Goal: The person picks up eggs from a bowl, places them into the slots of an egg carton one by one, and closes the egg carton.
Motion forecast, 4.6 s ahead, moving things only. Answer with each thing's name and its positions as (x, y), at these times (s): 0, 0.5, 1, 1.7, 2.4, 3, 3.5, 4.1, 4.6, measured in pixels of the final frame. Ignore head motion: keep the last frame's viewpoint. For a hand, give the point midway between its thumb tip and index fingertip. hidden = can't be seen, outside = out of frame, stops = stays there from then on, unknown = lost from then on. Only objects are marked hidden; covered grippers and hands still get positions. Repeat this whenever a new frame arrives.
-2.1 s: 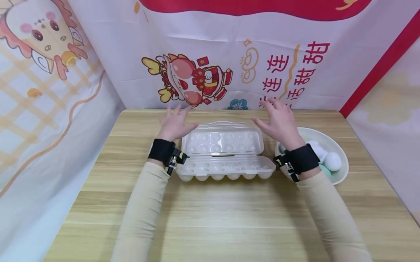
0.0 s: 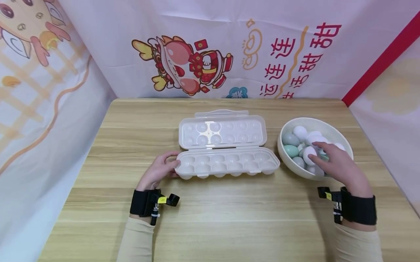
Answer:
white egg: (310, 154) (307, 156) (307, 157) (306, 155) (295, 136) (255, 135) (226, 138) (193, 150) (187, 164)
right hand: (306, 150) (297, 155) (297, 155) (296, 154) (285, 135) (246, 134) (217, 138) (188, 152) (183, 162)

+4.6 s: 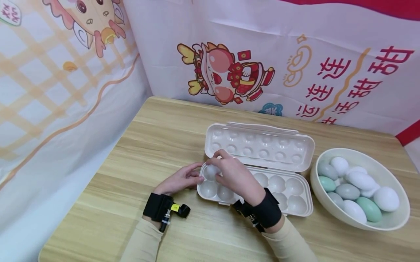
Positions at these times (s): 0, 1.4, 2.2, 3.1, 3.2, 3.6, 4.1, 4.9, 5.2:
right hand: (208, 169) (205, 172) (242, 155) (318, 182) (325, 186) (342, 188) (352, 183) (346, 185) (346, 184)

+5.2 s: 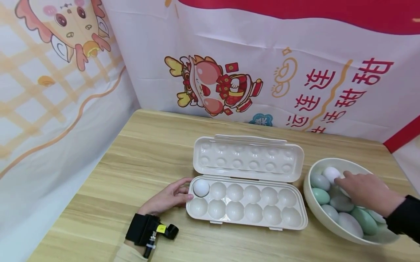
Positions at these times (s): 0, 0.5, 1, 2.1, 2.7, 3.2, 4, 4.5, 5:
white egg: (346, 189) (345, 188) (342, 187) (302, 194) (272, 200) (254, 197) (224, 201) (220, 194) (217, 190)
right hand: (338, 194) (336, 192) (332, 195) (293, 196) (268, 203) (248, 202) (220, 202) (215, 195) (214, 191)

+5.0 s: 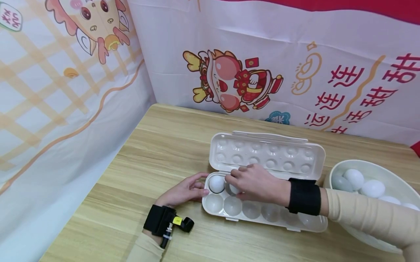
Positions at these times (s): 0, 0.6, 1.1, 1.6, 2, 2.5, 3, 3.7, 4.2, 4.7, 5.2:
right hand: (231, 189) (227, 191) (226, 191) (232, 189) (246, 186) (268, 185) (284, 187) (306, 183) (324, 182) (336, 189) (337, 187)

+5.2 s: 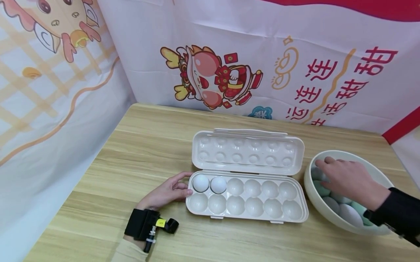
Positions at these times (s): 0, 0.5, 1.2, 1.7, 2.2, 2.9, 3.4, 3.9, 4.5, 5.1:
grey egg: (317, 173) (318, 173) (317, 171) (316, 171) (317, 171) (323, 168) (319, 164) (304, 165) (280, 172) (255, 177)
right hand: (316, 178) (312, 175) (310, 174) (309, 174) (309, 176) (316, 170) (311, 168) (297, 168) (272, 175) (248, 180)

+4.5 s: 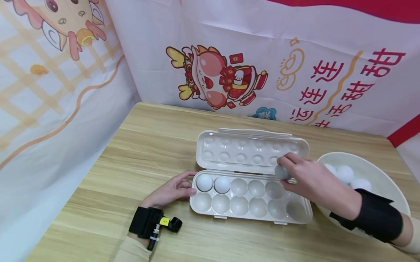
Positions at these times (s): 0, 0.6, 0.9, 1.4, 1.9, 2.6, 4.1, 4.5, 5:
grey egg: (283, 172) (259, 176) (244, 183) (239, 187) stops
right hand: (275, 175) (252, 179) (240, 186) (237, 186) (238, 187) (242, 188) (296, 175) (309, 174) (315, 181)

